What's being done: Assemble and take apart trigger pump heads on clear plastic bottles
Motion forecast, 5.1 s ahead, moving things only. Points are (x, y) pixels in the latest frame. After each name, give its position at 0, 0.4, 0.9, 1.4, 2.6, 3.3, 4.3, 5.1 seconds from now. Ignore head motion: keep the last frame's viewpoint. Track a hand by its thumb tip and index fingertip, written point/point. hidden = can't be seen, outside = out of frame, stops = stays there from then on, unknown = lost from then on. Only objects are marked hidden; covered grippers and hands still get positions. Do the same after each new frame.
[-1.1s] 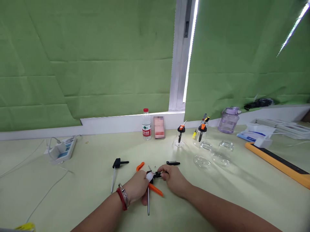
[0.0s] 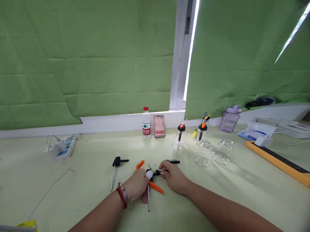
black pump head with metal spout: (150, 173) (150, 172) (149, 172) (149, 172) (149, 172) (148, 174) (153, 179) (153, 179)
black pump cylinder tube: (160, 172) (160, 172) (160, 172) (160, 172) (160, 172) (164, 174) (179, 161) (185, 160)
orange trigger lever: (155, 186) (155, 186) (155, 186) (155, 186) (155, 186) (155, 190) (157, 199) (157, 199)
left hand: (153, 171)/(149, 186) (153, 171)/(149, 186) (153, 172)/(149, 185) (153, 171)/(149, 184) (153, 171)/(149, 184) (156, 176)/(149, 183) (160, 182)/(152, 190) (160, 182)/(151, 190)
right hand: (163, 173)/(160, 172) (163, 172)/(160, 171) (163, 172)/(159, 172) (163, 172)/(160, 172) (163, 172)/(160, 169) (167, 175)/(165, 174) (177, 160)/(178, 163) (181, 158)/(184, 161)

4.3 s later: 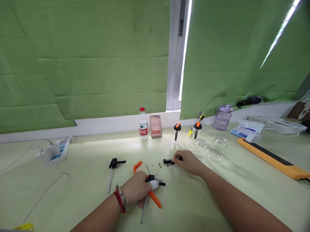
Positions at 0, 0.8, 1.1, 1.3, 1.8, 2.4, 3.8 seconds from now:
black pump cylinder tube: (176, 160) (181, 159) (179, 168) (177, 167) (172, 166) hidden (171, 167)
right hand: (174, 159)/(175, 162) (178, 157)/(180, 160) (181, 172)/(179, 168) (179, 171)/(178, 166) (174, 169)/(172, 166) (163, 175)/(155, 176) (167, 165)/(162, 159)

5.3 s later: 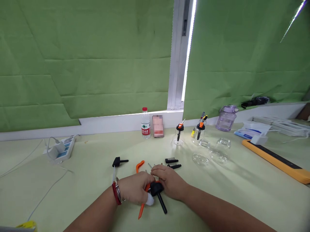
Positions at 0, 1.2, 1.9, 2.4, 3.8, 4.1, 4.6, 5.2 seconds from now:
black pump head with metal spout: (156, 188) (160, 173) (110, 160) hidden (105, 163) stops
orange trigger lever: (142, 206) (139, 168) stops
black pump head with metal spout and orange trigger: (180, 127) (180, 127) (180, 127) (180, 127) (172, 195) (163, 195) (160, 193) (147, 184)
clear plastic bottle: (178, 139) (178, 139) (178, 139) (178, 139) (170, 212) (163, 215) (161, 218) (149, 212)
black pump cylinder tube: (178, 137) (178, 137) (178, 137) (178, 137) hidden hidden hidden (148, 216)
left hand: (150, 204)/(148, 195) (164, 185)/(164, 160) (112, 159)/(108, 159) unknown
right hand: (158, 178)/(150, 178) (159, 169)/(155, 170) (198, 141)/(198, 139) (191, 139)/(191, 131) (165, 211)/(163, 183) (162, 229)/(163, 177) (183, 159)/(189, 173) (171, 166)/(174, 173)

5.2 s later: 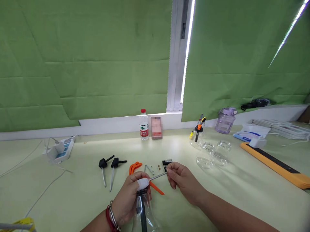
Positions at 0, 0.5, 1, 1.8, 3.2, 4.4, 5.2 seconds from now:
black pump head with metal spout and orange trigger: (143, 186) (144, 186) (143, 185) (142, 185) (134, 177) (138, 182) (132, 176)
clear plastic bottle: (144, 214) (144, 214) (143, 216) (141, 215) (154, 193) (161, 187) (200, 180)
black pump cylinder tube: (143, 218) (144, 218) (143, 218) (142, 217) (154, 188) (158, 186) (151, 173)
left hand: (150, 181)/(149, 180) (149, 180)/(149, 181) (149, 180)/(149, 182) (149, 180)/(149, 182) (136, 166)/(139, 168) (142, 169)/(142, 178) (134, 162)/(134, 173)
right hand: (167, 169)/(170, 175) (166, 171)/(168, 176) (166, 170)/(169, 178) (168, 172)/(168, 173) (169, 183)/(156, 192) (170, 202)/(163, 171) (203, 189)/(201, 171)

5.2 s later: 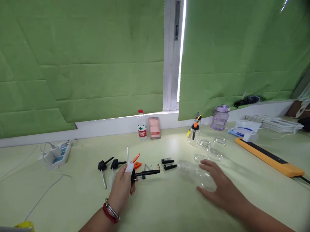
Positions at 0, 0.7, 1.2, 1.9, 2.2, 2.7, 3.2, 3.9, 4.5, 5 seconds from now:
black pump head with metal spout and orange trigger: (132, 176) (137, 177) (146, 185) (146, 182) (146, 182) (145, 180) stops
clear plastic bottle: (199, 176) (224, 164) stops
black pump cylinder tube: (151, 173) (155, 172) (160, 187) (163, 179) (159, 179) (157, 178) (157, 178) (157, 177) stops
left hand: (133, 162)/(134, 173) (138, 165)/(139, 174) (143, 170)/(148, 175) (154, 183)/(147, 187) (155, 185)/(150, 189) (151, 182)/(147, 187) stops
right hand: (202, 184)/(199, 167) (218, 169)/(235, 154) (169, 193)/(154, 185) (165, 179)/(163, 183) (163, 180)/(157, 174) (161, 178)/(157, 175) (161, 178)/(157, 176) (161, 178)/(157, 176) (161, 177)/(157, 176) (162, 177)/(160, 177)

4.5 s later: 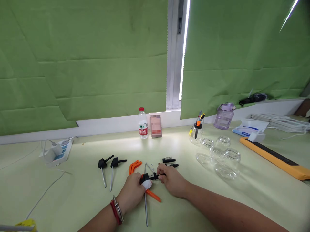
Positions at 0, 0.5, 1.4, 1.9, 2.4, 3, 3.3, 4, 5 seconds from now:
black pump head with metal spout and orange trigger: (144, 179) (144, 178) (145, 178) (146, 177) (146, 177) (146, 177) (146, 178) (146, 178) (151, 179)
black pump cylinder tube: (157, 176) (160, 175) (175, 165) (182, 156) (177, 174) (171, 172) (177, 169) stops
left hand: (152, 181)/(146, 186) (152, 180)/(146, 185) (152, 179)/(145, 185) (152, 179)/(146, 185) (152, 179)/(146, 185) (153, 179)/(147, 184) (153, 179)/(147, 184) (153, 179)/(147, 184) (154, 187)/(154, 186)
right hand: (162, 177)/(158, 175) (163, 177)/(161, 176) (173, 164)/(174, 168) (177, 159)/(179, 162) (181, 181)/(180, 175) (173, 178)/(171, 169) (167, 168)/(161, 159) (170, 169)/(163, 162) (163, 183)/(170, 190)

